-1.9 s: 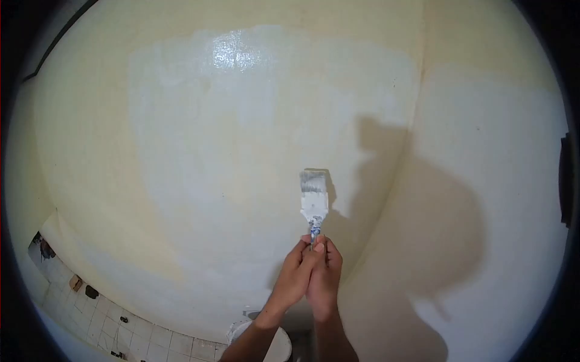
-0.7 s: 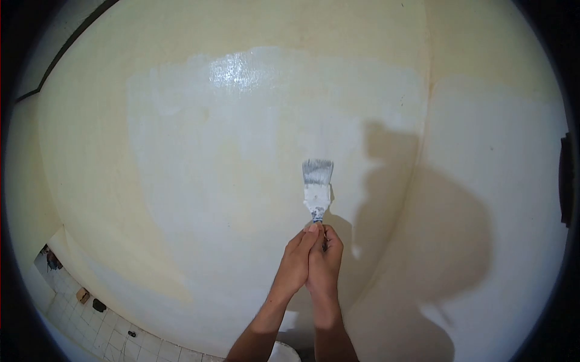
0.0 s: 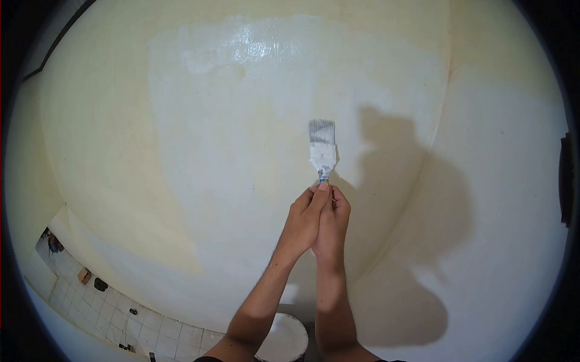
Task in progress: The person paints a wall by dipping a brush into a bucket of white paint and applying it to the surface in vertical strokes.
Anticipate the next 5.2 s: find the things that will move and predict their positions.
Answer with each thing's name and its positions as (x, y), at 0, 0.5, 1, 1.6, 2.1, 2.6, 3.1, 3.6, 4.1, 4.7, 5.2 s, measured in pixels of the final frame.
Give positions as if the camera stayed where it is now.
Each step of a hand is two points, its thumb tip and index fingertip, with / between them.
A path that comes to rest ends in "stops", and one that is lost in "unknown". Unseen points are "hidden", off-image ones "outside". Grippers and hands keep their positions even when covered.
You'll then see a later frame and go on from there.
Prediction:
paintbrush with blue handle: (323, 154) (334, 204) (320, 236) (320, 254) (298, 272) (286, 253) (272, 244) (264, 239) (246, 221) (235, 213) (235, 224)
left hand: (323, 185)/(331, 197) (328, 246)/(337, 249) (316, 263)/(325, 269) (323, 277)/(330, 280) (300, 294)/(307, 290) (286, 265)/(290, 268) (273, 257)/(279, 261) (262, 258)/(270, 259) (244, 238)/(254, 240) (234, 230)/(244, 231) (227, 242)/(239, 242)
right hand: (324, 186)/(312, 194) (333, 243)/(319, 248) (320, 264)/(311, 270) (324, 273)/(311, 275) (302, 286)/(291, 288) (287, 264)/(282, 266) (276, 254)/(269, 256) (266, 253)/(261, 257) (250, 235)/(246, 239) (239, 229)/(235, 233) (235, 242)/(235, 238)

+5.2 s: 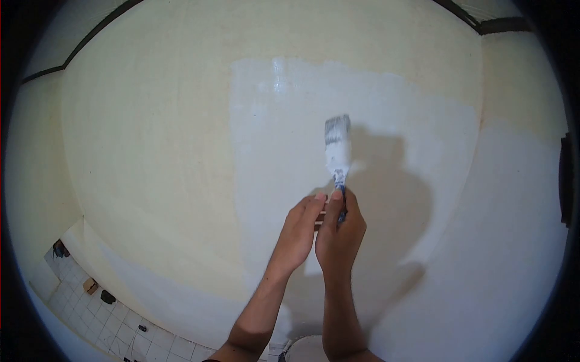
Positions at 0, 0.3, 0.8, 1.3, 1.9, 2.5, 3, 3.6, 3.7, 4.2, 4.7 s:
paintbrush with blue handle: (338, 157) (344, 134) (315, 144) (299, 179) (276, 176) (257, 198) (234, 197) (242, 296) (240, 298) (243, 289) (237, 276)
left hand: (320, 194)/(335, 204) (339, 170)/(354, 181) (320, 186)/(332, 196) (303, 211)/(312, 220) (274, 207)/(288, 221) (250, 228)/(263, 237) (231, 227)/(243, 235) (230, 305)/(245, 319) (235, 313)/(247, 327) (244, 308)/(250, 309) (239, 307)/(245, 306)
right hand: (337, 194)/(330, 193) (341, 171)/(354, 166) (308, 194)/(324, 172) (290, 220)/(309, 200) (269, 217)/(277, 205) (251, 237)/(264, 213) (231, 234)/(242, 213) (245, 315)/(238, 316) (246, 318)/(239, 322) (245, 303)/(243, 304) (239, 303)/(236, 303)

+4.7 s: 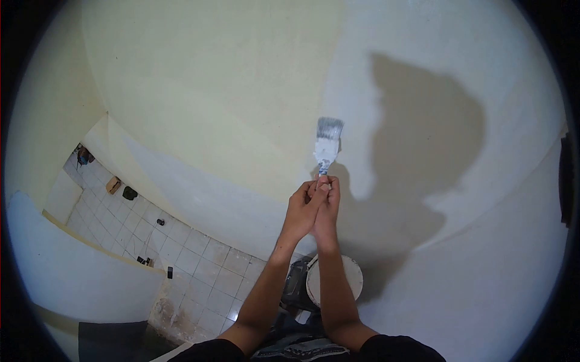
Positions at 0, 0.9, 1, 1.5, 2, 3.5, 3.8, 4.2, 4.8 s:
paintbrush with blue handle: (327, 148) (321, 159) (331, 143) (318, 163) (322, 159) (342, 283) (335, 284) (339, 282) (408, 256)
left hand: (325, 186)/(325, 186) (320, 184)/(317, 188) (330, 169)/(323, 170) (309, 194)/(309, 197) (319, 185)/(314, 184) (347, 287)/(343, 295) (332, 289)/(329, 294) (336, 291)/(335, 295) (407, 286)/(399, 283)
right hand: (322, 181)/(317, 181) (317, 181)/(310, 183) (328, 166)/(319, 167) (309, 192)/(305, 191) (319, 182)/(310, 184) (337, 291)/(332, 295) (332, 289)/(327, 292) (335, 292)/(330, 292) (401, 279)/(391, 281)

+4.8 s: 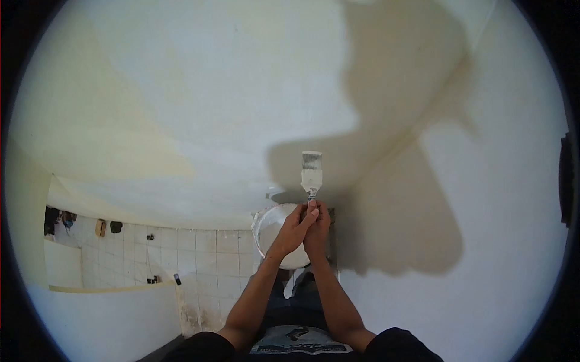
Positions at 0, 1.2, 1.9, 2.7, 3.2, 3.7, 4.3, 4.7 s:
paintbrush with blue handle: (312, 176) (345, 139) (318, 183) (314, 143) (308, 128) (292, 164) (267, 137) (237, 124)
left hand: (315, 211)/(315, 208) (353, 171)/(352, 173) (322, 200)/(323, 206) (321, 176)/(320, 176) (316, 165)/(317, 170) (294, 182)/(291, 193) (268, 171)/(275, 175) (240, 160)/(251, 166)
right hand: (313, 203)/(307, 208) (345, 164)/(337, 167) (317, 198)/(314, 202) (317, 171)/(311, 174) (309, 158)/(304, 163) (292, 182)/(286, 186) (270, 169)/(266, 172) (243, 156)/(240, 160)

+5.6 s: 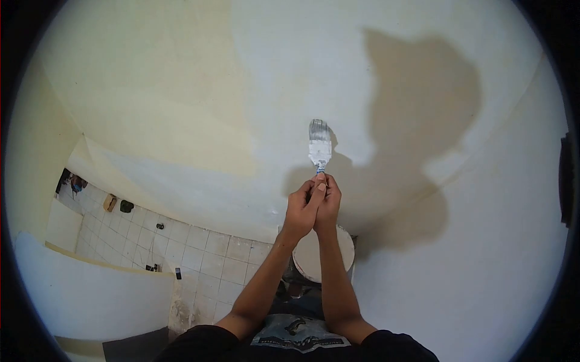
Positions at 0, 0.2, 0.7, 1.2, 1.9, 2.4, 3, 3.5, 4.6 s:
paintbrush with blue handle: (320, 148) (301, 170) (299, 159) (297, 182) (311, 193) (319, 227) (320, 241) (325, 235) (305, 211)
left hand: (321, 184)/(323, 186) (302, 193)/(302, 195) (301, 188)/(304, 186) (298, 199)/(298, 203) (312, 210)/(310, 213) (320, 236)/(318, 243) (319, 248)/(320, 249) (327, 244)/(325, 252) (305, 219)/(303, 227)
right hand: (318, 179)/(313, 181) (299, 193)/(295, 196) (300, 180)/(293, 188) (296, 198)/(291, 203) (308, 208)/(304, 212) (318, 238)/(313, 242) (319, 246)/(315, 251) (325, 246)/(321, 248) (302, 223)/(299, 225)

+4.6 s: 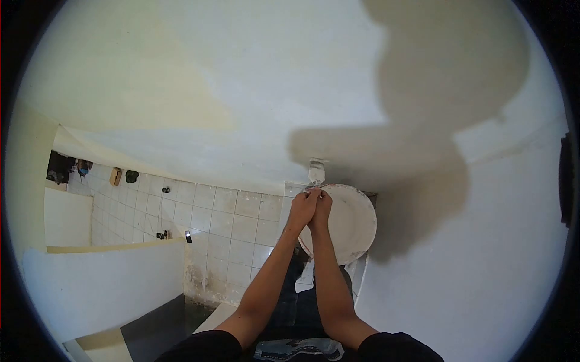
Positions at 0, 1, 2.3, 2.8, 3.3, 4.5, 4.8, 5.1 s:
paintbrush with blue handle: (316, 175) (321, 172) (315, 169) (311, 156) (298, 174) (290, 170) (299, 161) (326, 150)
left hand: (317, 188)/(314, 197) (322, 187)/(317, 197) (318, 181)/(313, 193) (312, 189)/(310, 185) (301, 182)/(295, 193) (292, 183)/(287, 192) (304, 180)/(301, 186) (323, 196)/(319, 185)
right hand: (313, 190)/(309, 193) (317, 188)/(314, 192) (314, 182)/(308, 186) (311, 181)/(305, 188) (298, 185)/(294, 190) (291, 182)/(285, 188) (303, 176)/(295, 182) (322, 185)/(315, 188)

